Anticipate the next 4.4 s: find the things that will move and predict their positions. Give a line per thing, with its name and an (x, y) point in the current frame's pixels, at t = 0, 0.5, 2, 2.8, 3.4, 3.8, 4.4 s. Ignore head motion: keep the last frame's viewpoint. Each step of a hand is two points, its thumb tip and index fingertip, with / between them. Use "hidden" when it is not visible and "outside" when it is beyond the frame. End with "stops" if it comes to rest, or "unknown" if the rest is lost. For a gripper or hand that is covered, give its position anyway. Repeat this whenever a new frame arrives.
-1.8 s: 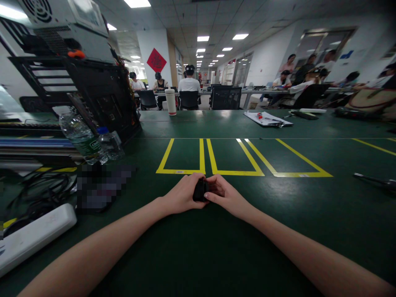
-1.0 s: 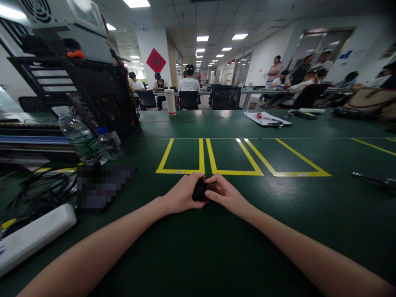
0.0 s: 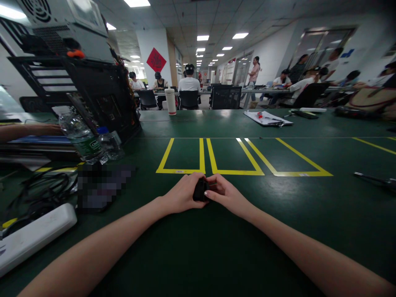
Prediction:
small dark round part: hidden hidden (210, 190) (210, 188) (212, 190) (216, 191) (228, 201)
right hand: (207, 194)/(205, 184) (207, 192)/(204, 182) (208, 197)/(206, 185) (208, 194)/(206, 185) (208, 197)/(206, 185) (214, 182)/(211, 176) (221, 209)/(217, 192)

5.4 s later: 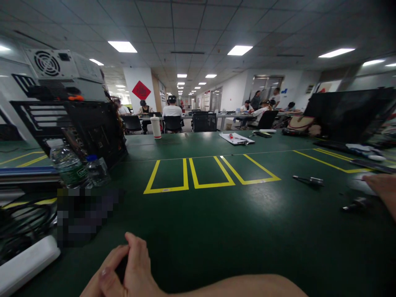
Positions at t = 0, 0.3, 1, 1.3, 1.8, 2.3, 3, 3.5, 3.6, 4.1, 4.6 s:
black plastic housing: hidden hidden (103, 294) (164, 220) (187, 195) stops
right hand: (96, 282)/(125, 237) outside/(102, 288) outside/(114, 279) (169, 220)/(167, 213) (192, 195)/(189, 188) (191, 199)/(192, 193) (191, 197)/(190, 191) stops

